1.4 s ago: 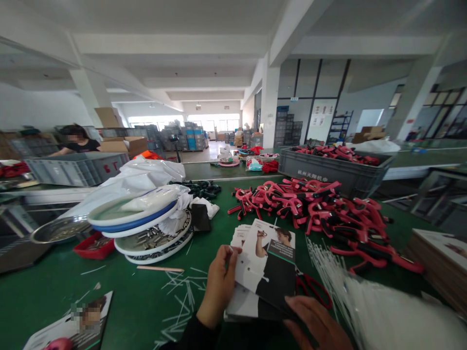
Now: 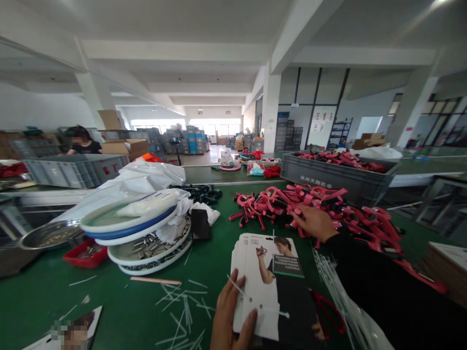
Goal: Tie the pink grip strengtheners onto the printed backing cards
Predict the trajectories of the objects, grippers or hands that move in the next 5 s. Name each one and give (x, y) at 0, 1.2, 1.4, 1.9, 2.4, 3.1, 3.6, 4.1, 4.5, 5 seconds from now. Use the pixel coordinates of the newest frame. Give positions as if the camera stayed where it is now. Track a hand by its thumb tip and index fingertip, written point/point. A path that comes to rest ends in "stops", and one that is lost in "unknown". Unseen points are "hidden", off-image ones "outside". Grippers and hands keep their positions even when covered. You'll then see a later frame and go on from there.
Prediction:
pink and black grip strengthener: (299, 216) (268, 282) (271, 281) (268, 280) (272, 275) (271, 276) (272, 274) (273, 277) (277, 274) (274, 278)
white zip tie: (273, 235) (269, 237) (269, 237) (266, 242) (273, 251) (279, 251) (274, 253) (271, 255) (274, 249) hidden
left hand: (248, 308)/(243, 278) (246, 279)/(249, 262) (244, 281)/(253, 263) (262, 245)/(261, 240) (270, 257)/(275, 256) (271, 258)/(276, 257) (269, 258)/(277, 256) (276, 261)/(279, 260) (270, 252)/(278, 252) (270, 258)/(274, 264)
right hand: (293, 213)/(296, 210) (284, 338)/(270, 307) (305, 301)/(291, 290) (275, 274)/(272, 274) (274, 256)/(275, 262) (273, 260)/(275, 271) (270, 258)/(275, 270) (270, 259)/(276, 269) (279, 261)/(276, 262) (272, 263)/(269, 259)

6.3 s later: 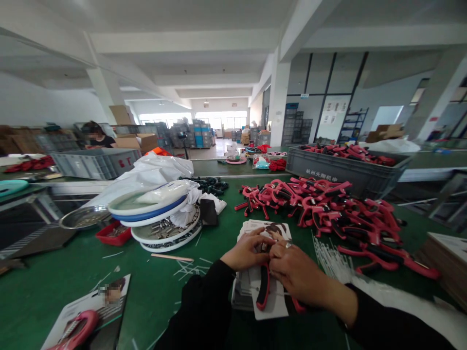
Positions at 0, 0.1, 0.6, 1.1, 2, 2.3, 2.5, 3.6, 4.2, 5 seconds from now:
printed backing card: (274, 274) (273, 271) (271, 268) (271, 268) (271, 268) (271, 268) (271, 268) (273, 271) (276, 260) (274, 259)
pink and black grip strengthener: (270, 267) (267, 265) (269, 261) (269, 261) (269, 261) (269, 261) (269, 261) (272, 262) (272, 252) (274, 252)
white zip tie: hidden hidden (252, 278) (263, 273) (265, 271) (267, 274) (263, 273) hidden (276, 259) (281, 263)
left hand: (272, 260)/(275, 243) (267, 255)/(267, 239) (248, 280)/(247, 283) (257, 268)/(263, 266) (258, 270)/(265, 271) (263, 273)/(269, 268) (265, 274)/(269, 273) (274, 295)/(282, 294) (263, 279)/(275, 277) (270, 275)/(276, 263)
right hand: (272, 265)/(273, 275) (274, 267)/(273, 273) (292, 295)/(287, 300) (266, 279)/(269, 282) (267, 271)/(272, 282) (266, 277)/(274, 284) (266, 278)/(271, 282) (293, 292)/(279, 288) (279, 289)/(280, 288) (294, 293)/(294, 296)

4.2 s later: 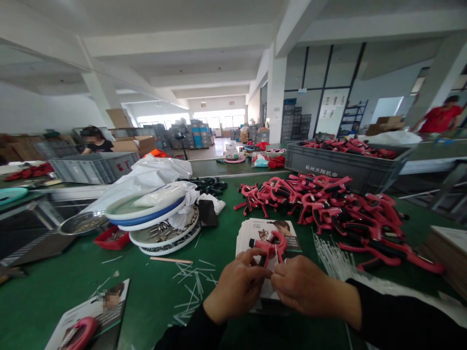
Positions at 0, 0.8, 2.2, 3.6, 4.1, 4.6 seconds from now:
red-handled scissors: hidden hidden (349, 272) (308, 274) (303, 269) (297, 270)
white zip tie: (276, 261) (281, 264) hidden (268, 275) stops
left hand: (262, 281)/(275, 279) (270, 277)/(276, 264) (276, 260)/(275, 260) (256, 266)/(253, 253) (258, 270)/(258, 267) (259, 269)/(259, 265)
right hand: (279, 291)/(281, 291) (295, 295)/(295, 298) (348, 271)/(331, 258) (313, 296)/(306, 271) (304, 294)/(296, 270) (298, 298)/(289, 272)

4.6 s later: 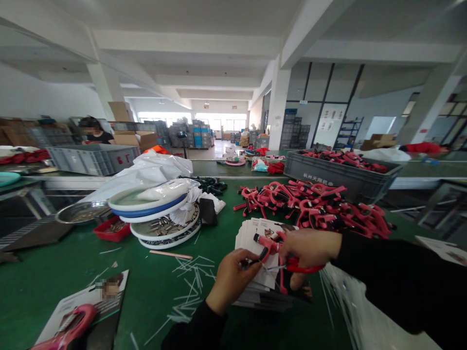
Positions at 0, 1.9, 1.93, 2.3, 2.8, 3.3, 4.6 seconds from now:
red-handled scissors: (295, 266) (323, 280) stops
printed backing card: hidden (275, 259) (275, 259) (276, 256) (264, 249) (267, 256) (263, 235)
white zip tie: hidden hidden hidden hidden (319, 222) (296, 239) (288, 233)
left hand: (260, 264)/(260, 261) (226, 269)/(222, 261) (226, 269)/(222, 261) (253, 248)/(243, 244) (246, 244)/(240, 245) (273, 248)/(269, 235) (263, 237)/(243, 221)
right hand: (296, 289)/(287, 268) (318, 250)/(322, 250) (316, 249)/(319, 248) (316, 241)/(319, 242) (333, 219)/(328, 223) (305, 237)/(302, 239) (298, 235)/(299, 237)

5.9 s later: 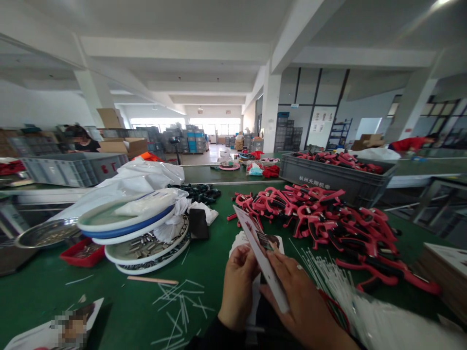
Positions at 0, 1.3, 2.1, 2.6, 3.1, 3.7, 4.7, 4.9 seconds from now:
printed backing card: (261, 258) (279, 256) (257, 260) (260, 271) (257, 264) (257, 266) (262, 267) (261, 260)
white zip tie: hidden (268, 261) (258, 249) (266, 280) (251, 243) (253, 247) (267, 268) (267, 262)
left hand: (256, 248)/(256, 249) (264, 258)/(260, 262) (248, 246)/(255, 253) (255, 267)/(254, 258) (247, 261)/(237, 241) (239, 277)/(230, 273) (246, 283)/(241, 273) (249, 281)/(241, 271)
right hand: (270, 290)/(266, 255) (291, 265)/(284, 254) (278, 294)/(266, 272) (277, 269)/(272, 250) (310, 266)/(315, 266) (324, 260)/(326, 266) (288, 253)/(294, 259) (289, 261)/(294, 267)

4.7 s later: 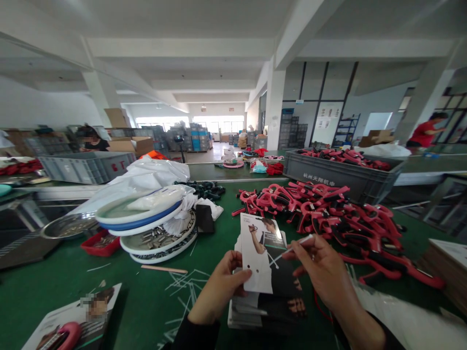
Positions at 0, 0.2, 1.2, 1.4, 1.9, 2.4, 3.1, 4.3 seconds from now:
printed backing card: (266, 256) (266, 250) (263, 242) (260, 243) (255, 248) (263, 244) (258, 248) (258, 258)
white zip tie: (271, 258) (271, 252) (269, 225) (262, 228) (258, 231) (277, 248) (277, 249) (262, 253)
white zip tie: (292, 249) (292, 255) (270, 260) (270, 258) (253, 264) (273, 269) (271, 271) (242, 269)
left hand: (252, 270)/(247, 262) (255, 269)/(247, 261) (260, 259)/(256, 262) (257, 257)/(254, 262) (255, 258)/(256, 264) (262, 259)/(265, 269) (265, 261)/(264, 269) (251, 264)/(244, 254)
right hand: (291, 243)/(297, 249) (292, 250)/(296, 256) (280, 254)/(286, 261) (283, 253)/(284, 253) (279, 276)/(270, 260) (282, 271)/(275, 259) (279, 274)/(272, 262) (281, 286)/(266, 268)

